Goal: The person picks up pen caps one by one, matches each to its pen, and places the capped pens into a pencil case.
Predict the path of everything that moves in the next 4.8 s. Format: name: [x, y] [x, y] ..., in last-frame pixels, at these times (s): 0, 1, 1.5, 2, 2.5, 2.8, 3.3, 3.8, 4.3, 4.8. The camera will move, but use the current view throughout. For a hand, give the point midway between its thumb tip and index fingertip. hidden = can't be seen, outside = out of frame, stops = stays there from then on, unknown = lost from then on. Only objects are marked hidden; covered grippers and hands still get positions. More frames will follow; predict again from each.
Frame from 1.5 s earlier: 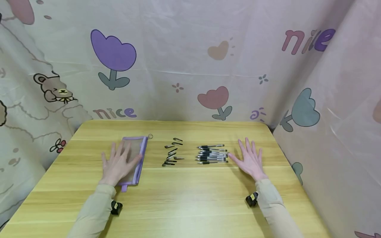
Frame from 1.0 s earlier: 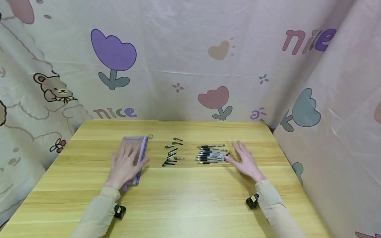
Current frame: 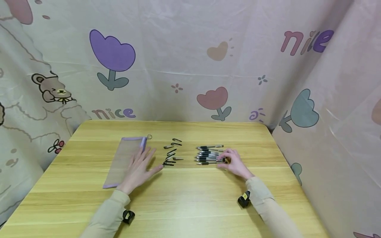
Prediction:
left hand: [153, 159] [162, 162] [161, 162] [161, 165] [161, 167] stops

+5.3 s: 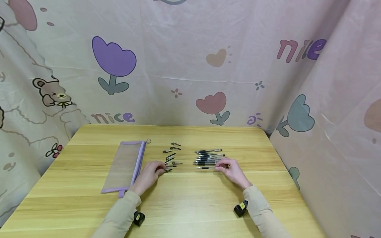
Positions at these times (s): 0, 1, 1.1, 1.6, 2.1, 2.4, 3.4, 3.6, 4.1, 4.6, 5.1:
clear pen with black grip: [212, 168] [209, 168] [208, 169] [206, 170] [204, 171] [202, 171] [199, 173] [199, 174] [196, 177] [195, 179] [194, 180]
pen cap with black clip: [167, 171] [182, 173] [183, 173] [184, 173] [186, 173] [186, 173] [185, 175] [185, 175] [181, 178] [180, 180] [180, 181]
left hand: [160, 172] [174, 175] [175, 175] [177, 174] [178, 174] [180, 175] [179, 178] [178, 177] [175, 180] stops
right hand: [211, 170] [208, 170] [208, 171] [205, 172] [204, 172] [202, 173] [198, 176] [198, 176] [202, 179] [202, 182] [201, 183]

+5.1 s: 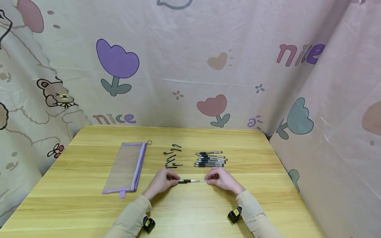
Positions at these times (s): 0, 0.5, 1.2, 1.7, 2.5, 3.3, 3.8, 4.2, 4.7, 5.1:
left hand: [174, 183] [175, 182] [172, 176] [172, 176] [172, 176] [171, 176] [169, 174] [165, 168] stops
right hand: [202, 184] [202, 182] [210, 167] [210, 167] [209, 168] [208, 168] [209, 170] stops

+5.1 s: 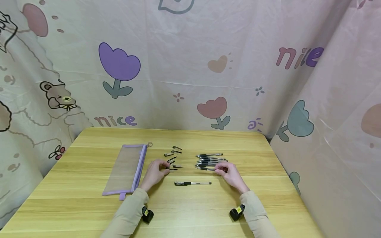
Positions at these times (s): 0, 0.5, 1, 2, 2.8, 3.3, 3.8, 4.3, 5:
clear pen with black grip: [211, 170] [211, 170] [210, 170] [208, 170] [205, 170] [203, 171] [202, 171] [199, 172] [198, 173]
pen cap with black clip: [171, 169] [171, 169] [172, 169] [173, 170] [181, 170] [183, 171] stops
left hand: [165, 171] [165, 172] [166, 173] [167, 172] [175, 172] [176, 174] [178, 174] stops
right hand: [211, 172] [211, 172] [211, 172] [209, 172] [205, 173] [203, 173] [202, 173] [200, 174] [198, 175]

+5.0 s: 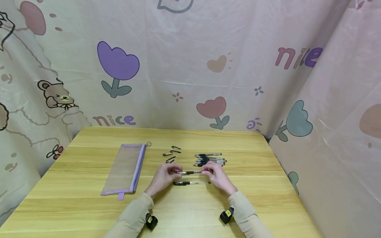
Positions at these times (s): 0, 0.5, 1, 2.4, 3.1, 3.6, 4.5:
right hand: [197, 174] [196, 175] [197, 174] [202, 180] [208, 167] stops

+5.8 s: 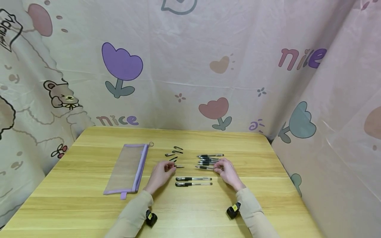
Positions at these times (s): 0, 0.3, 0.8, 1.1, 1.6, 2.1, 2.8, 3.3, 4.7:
clear pen with black grip: [211, 169] [210, 168] [210, 169] [210, 169] [209, 169] [209, 169] [209, 168] [207, 168] [202, 169]
pen cap with black clip: [179, 167] [179, 167] [179, 167] [179, 167] [178, 168] [178, 169] [177, 168] [181, 166] [187, 169]
left hand: [171, 169] [174, 167] [175, 168] [174, 168] [173, 169] [173, 170] [173, 169] [176, 168] [181, 170]
right hand: [211, 171] [211, 171] [211, 172] [211, 172] [210, 172] [210, 172] [209, 171] [207, 170] [203, 171]

